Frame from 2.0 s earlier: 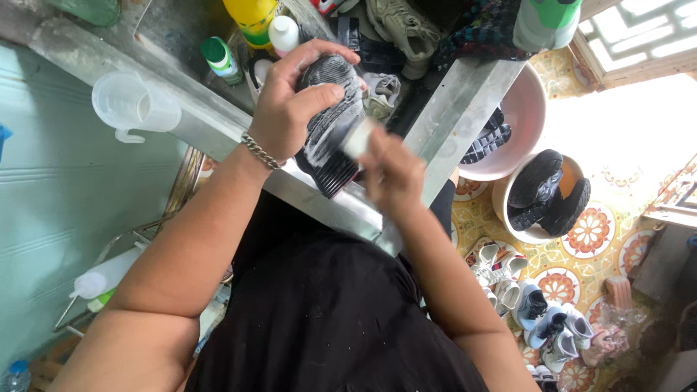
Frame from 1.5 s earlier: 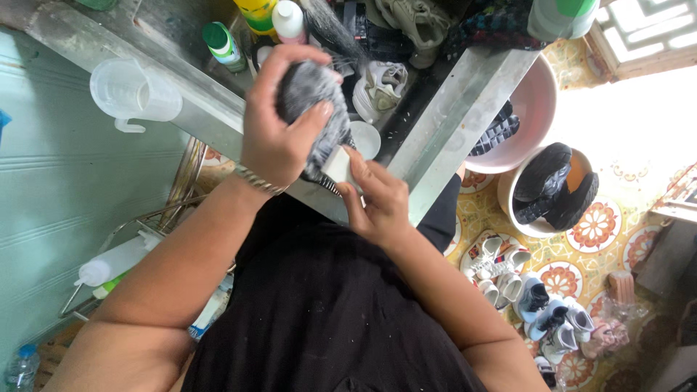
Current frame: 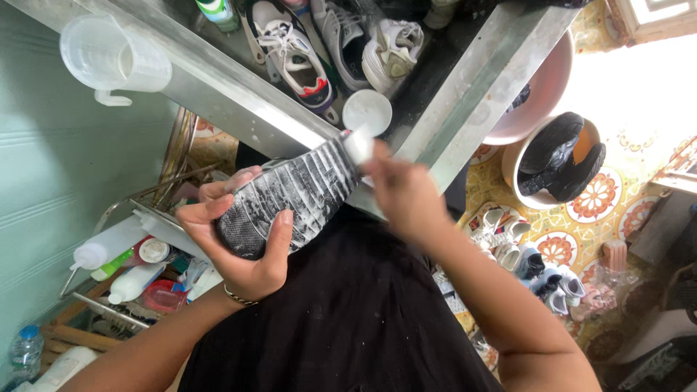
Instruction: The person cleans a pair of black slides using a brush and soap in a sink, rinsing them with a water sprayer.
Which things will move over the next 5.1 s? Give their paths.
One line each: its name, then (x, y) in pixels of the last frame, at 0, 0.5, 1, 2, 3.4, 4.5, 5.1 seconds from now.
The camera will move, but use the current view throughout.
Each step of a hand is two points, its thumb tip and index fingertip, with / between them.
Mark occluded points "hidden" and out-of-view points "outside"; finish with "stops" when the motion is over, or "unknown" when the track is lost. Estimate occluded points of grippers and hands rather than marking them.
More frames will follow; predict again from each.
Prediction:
black slide sandal: (290, 196) (288, 192) (293, 188) (290, 190) (311, 179) (288, 155) (245, 52)
white scrub brush: (360, 148) (375, 163) (331, 176) (371, 163) (364, 158) (331, 55) (331, 55)
white chunky sneaker: (392, 54) (392, 54) (392, 54) (392, 54) (392, 54) (392, 54) (380, 38)
left hand: (282, 211)/(229, 198) (278, 211)/(224, 196) (289, 211)/(238, 200) (278, 207)/(224, 192) (290, 234)/(296, 206) (236, 176)/(221, 159) (242, 67)/(288, 65)
right hand: (359, 177)/(364, 181) (373, 186)/(378, 171) (345, 187)/(346, 179) (368, 191)/(371, 177) (375, 175)/(382, 181) (384, 147)/(346, 138) (371, 37)/outside

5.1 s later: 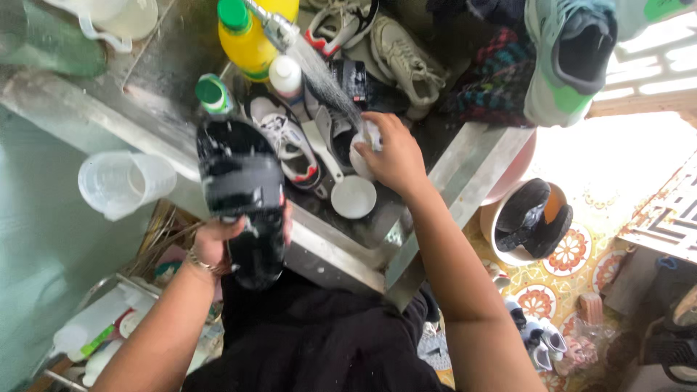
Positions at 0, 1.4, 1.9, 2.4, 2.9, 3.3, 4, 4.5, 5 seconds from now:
black slide sandal: (244, 198) (259, 170) (249, 169) (244, 170) (243, 175) (240, 181) (276, 196) (319, 172) (358, 169)
white chunky sneaker: (368, 147) (377, 93) (343, 65) (322, 96) stops
black scrub brush: hidden hidden hidden hidden hidden (306, 139) (362, 238) (341, 234) (372, 216)
left hand: (242, 222)/(284, 198) (254, 197)/(295, 178) (245, 199)/(287, 179) (236, 199)/(282, 176) (220, 195)/(280, 176) (170, 187)/(276, 177) (215, 182)/(307, 175) (268, 164)/(339, 160) (315, 155)/(379, 169)
right hand: (360, 150)/(365, 119) (390, 78)/(400, 49) (359, 70)/(372, 81) (322, 163)/(312, 148) (310, 164)/(301, 140) (325, 164)/(332, 152) (358, 232)/(366, 225) (364, 286)/(371, 247) (386, 254)/(390, 226)

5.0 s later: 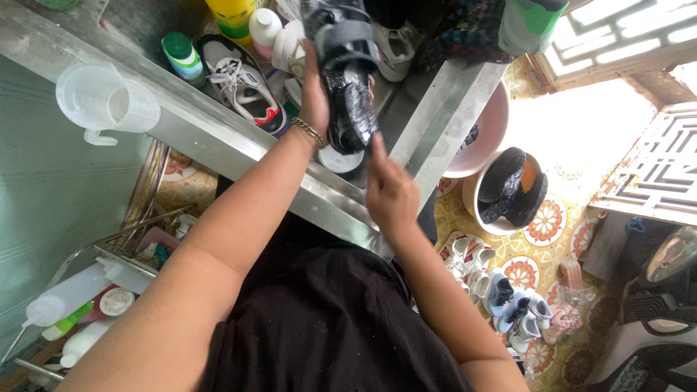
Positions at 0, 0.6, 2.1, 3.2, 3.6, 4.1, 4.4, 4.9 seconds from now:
black slide sandal: (344, 60) (373, 77) (364, 65) (369, 78) (371, 72) (355, 53) (360, 76) (362, 76)
black scrub brush: (360, 118) (374, 93) (370, 87) (381, 96) (375, 87) (355, 85) (362, 87) (455, 102)
left hand: (302, 43)/(365, 61) (343, 53)/(387, 71) (324, 33)/(385, 66) (334, 40)/(380, 64) (337, 42)/(379, 67) (319, 28)/(368, 62) (330, 42)/(369, 59) (364, 109)/(377, 82)
right hand: (376, 156)/(378, 128) (380, 104)/(383, 86) (364, 128)/(372, 92) (372, 128)/(382, 95) (367, 104)/(373, 80) (350, 132)/(362, 99) (355, 118)/(362, 90) (449, 147)/(472, 112)

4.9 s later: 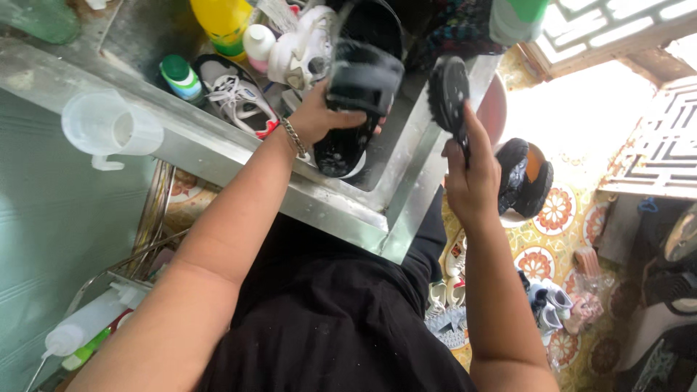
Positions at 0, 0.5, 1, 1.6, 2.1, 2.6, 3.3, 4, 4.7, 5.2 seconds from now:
black slide sandal: (359, 89) (368, 115) (366, 118) (314, 80) (302, 65) (305, 51) (305, 70) (313, 34) (326, 40) (291, 55)
black scrub brush: (452, 103) (422, 70) (396, 61) (341, 170) (352, 137) stops
left hand: (365, 120)/(374, 93) (363, 147)/(376, 128) (367, 145)/(381, 125) (313, 80)/(310, 73) (299, 58)/(285, 47) (286, 49)/(281, 43) (282, 72)/(272, 56) (300, 48)/(291, 16) (318, 67)/(321, 44) (276, 63)/(279, 72)
right hand: (451, 147)/(470, 112) (423, 96)/(428, 70) (410, 97)/(414, 74) (354, 165)/(355, 162) (308, 64)/(305, 63) (307, 49)/(309, 41) (308, 69)/(305, 62) (318, 39)/(317, 29) (335, 18)/(351, 15) (297, 26)/(297, 17)

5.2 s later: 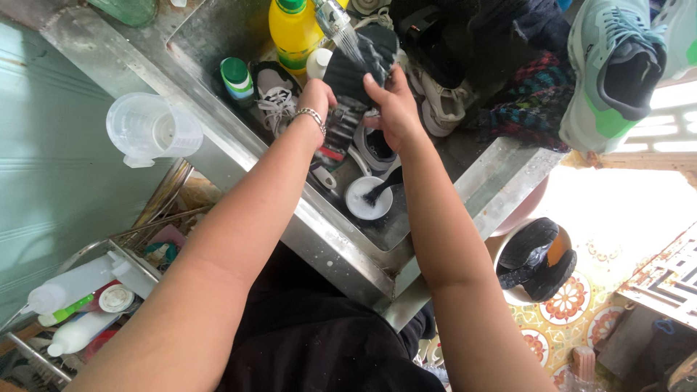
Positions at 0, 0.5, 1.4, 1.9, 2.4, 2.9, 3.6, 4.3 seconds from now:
black slide sandal: (353, 93) (349, 109) (413, 45) (411, 52) (354, 121) (358, 93) (361, 90) (380, 67)
left hand: (335, 93)/(334, 99) (336, 102)/(344, 107) (342, 57)/(349, 55) (353, 53)/(369, 68) (355, 141)/(359, 132) (388, 136)/(374, 110) (377, 93)/(373, 90) (368, 79)/(356, 88)
right hand: (368, 74)/(372, 62) (375, 68)/(360, 76) (457, 34)/(444, 35) (460, 38)/(444, 34) (376, 74)/(374, 55) (392, 56)/(356, 70) (405, 58)/(360, 62) (417, 37)/(386, 37)

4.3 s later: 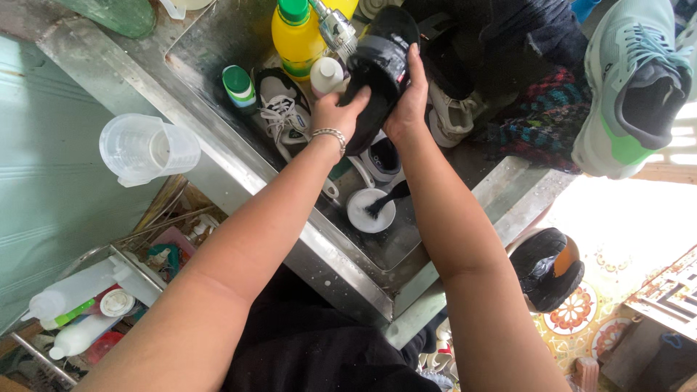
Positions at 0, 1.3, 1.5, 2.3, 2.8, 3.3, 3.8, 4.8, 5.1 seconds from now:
black slide sandal: (379, 76) (460, 151) (543, 234) (548, 213) hidden hidden hidden hidden hidden
black slide sandal: (446, 60) (446, 60) (446, 60) (446, 60) (446, 60) (446, 60) (446, 60) (432, 36) (428, 80)
left hand: (366, 89)/(354, 98) (395, 106)/(402, 73) (387, 89)/(390, 74) (354, 45)/(357, 61) (355, 38)/(348, 76) (327, 49)/(337, 61) (363, 62)/(369, 60) (371, 60)/(374, 60) (428, 97)/(426, 91)
right hand: (415, 47)/(384, 46) (509, 169)/(541, 155) (589, 294)/(619, 290) (554, 240)/(562, 238) (448, 157)/(451, 147) (352, 69)/(349, 65) (380, 55)/(363, 47) (432, 70)/(447, 54) (434, 120)/(421, 123)

